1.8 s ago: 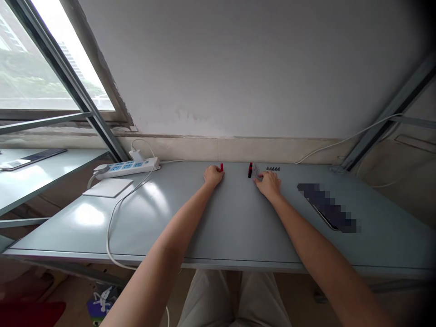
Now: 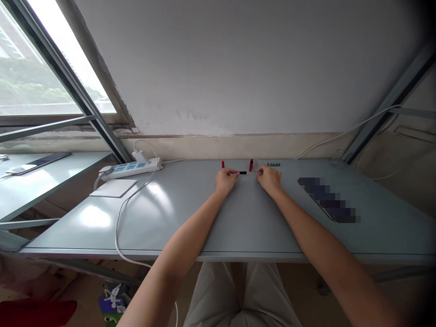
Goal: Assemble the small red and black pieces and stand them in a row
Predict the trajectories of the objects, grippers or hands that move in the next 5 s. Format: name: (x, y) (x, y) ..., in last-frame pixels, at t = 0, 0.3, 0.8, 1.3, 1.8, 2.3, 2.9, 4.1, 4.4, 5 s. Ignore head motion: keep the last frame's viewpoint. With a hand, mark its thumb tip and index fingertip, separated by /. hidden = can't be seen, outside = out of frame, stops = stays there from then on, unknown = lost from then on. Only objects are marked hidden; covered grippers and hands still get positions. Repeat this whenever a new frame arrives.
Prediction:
small black piece: (243, 173) (244, 172) (246, 174) (246, 175) (246, 171) (233, 166) (230, 165) stops
small red piece: (251, 167) (251, 167) (251, 167) (251, 167) (251, 167) (251, 167) (251, 167) (251, 167) (249, 167) (240, 173)
left hand: (239, 174)/(238, 174) (241, 173)/(239, 174) (242, 175)/(240, 175) (242, 175)/(240, 176) (224, 171)/(223, 170) (225, 170)/(220, 165) (226, 171)/(225, 171) (251, 173)/(252, 159) (248, 170)/(249, 169) (238, 176)/(236, 174)
right hand: (258, 174)/(258, 173) (257, 175)/(256, 174) (253, 176)/(252, 173) (250, 176)/(248, 174) (246, 178)/(248, 177) (233, 171)/(233, 170) (230, 171)/(231, 169) (255, 179)/(254, 174) stops

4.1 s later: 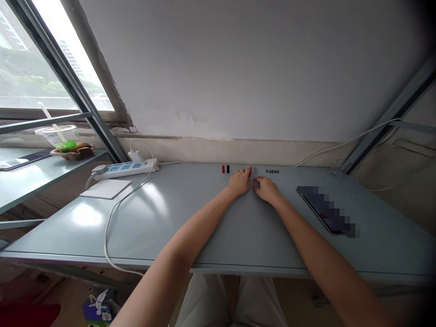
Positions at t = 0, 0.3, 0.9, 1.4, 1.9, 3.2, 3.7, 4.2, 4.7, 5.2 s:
small red piece: (249, 174) (248, 174) (239, 179) (239, 178) (240, 177) (247, 180) (240, 172) (233, 170) stops
left hand: (249, 179)/(251, 165) (247, 176)/(248, 175) (236, 181)/(234, 180) (236, 179)/(235, 178) (238, 178)/(236, 179) (238, 179)/(239, 175) (222, 174)/(223, 172) (221, 174)/(223, 172) (227, 176)/(229, 173) (251, 182)/(251, 168)
right hand: (254, 185)/(253, 181) (252, 185)/(252, 181) (251, 184)/(251, 179) (256, 174)/(254, 174) (254, 172)/(255, 175) (248, 185)/(249, 183) (239, 179)/(239, 178) (233, 175)/(234, 176) (241, 179)/(239, 177) (254, 183)/(253, 178)

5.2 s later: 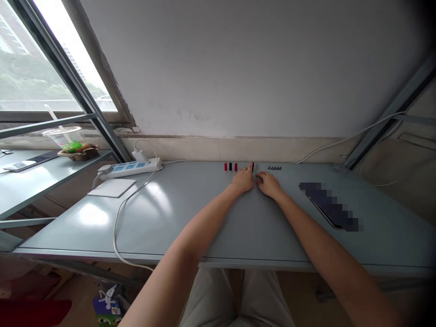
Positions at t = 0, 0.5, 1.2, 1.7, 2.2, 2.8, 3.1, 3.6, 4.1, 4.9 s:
small black piece: (253, 167) (249, 171) (244, 177) (243, 177) (247, 178) (247, 177) (246, 177) (247, 181) (246, 171) (241, 167)
left hand: (253, 179)/(253, 165) (250, 171)/(251, 169) (240, 179)/(238, 179) (238, 177)/(237, 178) (245, 179)/(242, 180) (244, 178)/(241, 179) (243, 178)/(241, 179) (245, 180)/(243, 180) (235, 174)/(235, 173) (232, 174)/(233, 175)
right hand: (256, 180)/(255, 176) (255, 179)/(254, 174) (259, 173)/(257, 173) (256, 171)/(257, 174) (252, 172)/(252, 176) (252, 175)/(249, 175) (252, 181)/(248, 177) (251, 183)/(248, 181) (247, 178)/(247, 177) (241, 173)/(241, 173)

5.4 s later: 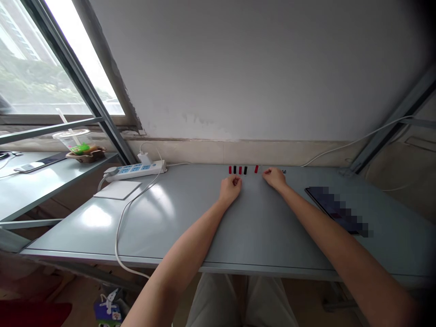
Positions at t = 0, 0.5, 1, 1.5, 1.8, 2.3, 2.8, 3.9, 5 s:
small red piece: (256, 169) (257, 169) (254, 171) (250, 181) (251, 182) (246, 181) (247, 178) (253, 181) (252, 171)
left hand: (240, 181)/(242, 183) (241, 180)/(243, 183) (239, 177)/(240, 179) (249, 180)/(249, 181) (250, 184)/(249, 180) (245, 178)/(245, 179) (243, 176)/(244, 176) (250, 180)/(250, 181) (240, 182)/(241, 185)
right hand: (265, 175)/(264, 175) (254, 173)/(259, 172) (252, 175)/(254, 175) (251, 185)/(250, 186) (251, 184)/(252, 186) (251, 182)/(248, 183) (255, 182)/(255, 181) (255, 183)/(253, 182) (250, 178)/(254, 174)

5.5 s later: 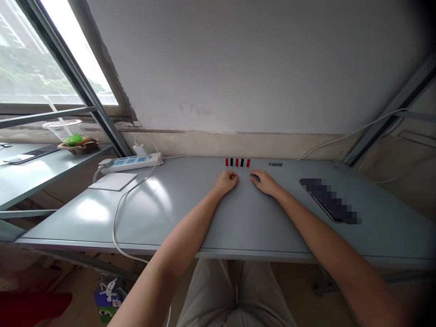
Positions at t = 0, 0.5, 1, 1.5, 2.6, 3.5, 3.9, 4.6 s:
small red piece: (248, 163) (248, 163) (248, 163) (248, 163) (250, 173) (249, 175) (245, 172) (247, 177)
left hand: (238, 177)/(239, 180) (239, 179)/(239, 181) (238, 179)/(239, 182) (238, 179)/(239, 181) (244, 178)/(240, 169) (245, 177)/(246, 173) (242, 171)/(242, 171) (243, 177)/(246, 174)

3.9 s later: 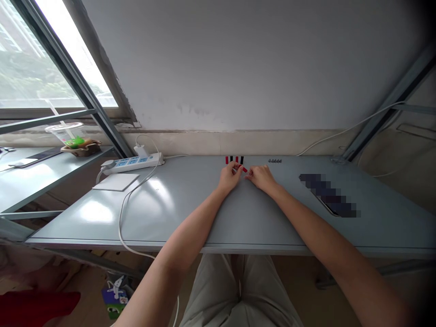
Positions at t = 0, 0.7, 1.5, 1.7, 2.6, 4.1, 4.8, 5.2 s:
small black piece: (242, 160) (242, 160) (242, 160) (242, 160) (242, 160) hidden (246, 167) (243, 169)
small red piece: (245, 170) (246, 174) (253, 159) stops
left hand: (242, 168)/(242, 169) (243, 175)/(246, 172) (238, 174)/(242, 173) (238, 175)/(243, 174) (238, 175)/(242, 175) (244, 166)/(242, 154) (242, 167)/(244, 166) (238, 170)/(240, 166)
right hand: (245, 176)/(249, 176) (245, 177)/(244, 178) (251, 163)/(253, 163) (251, 163)/(252, 163) (251, 164)/(252, 163) (254, 171)/(252, 173) (252, 168)/(251, 171) (249, 168)/(247, 174)

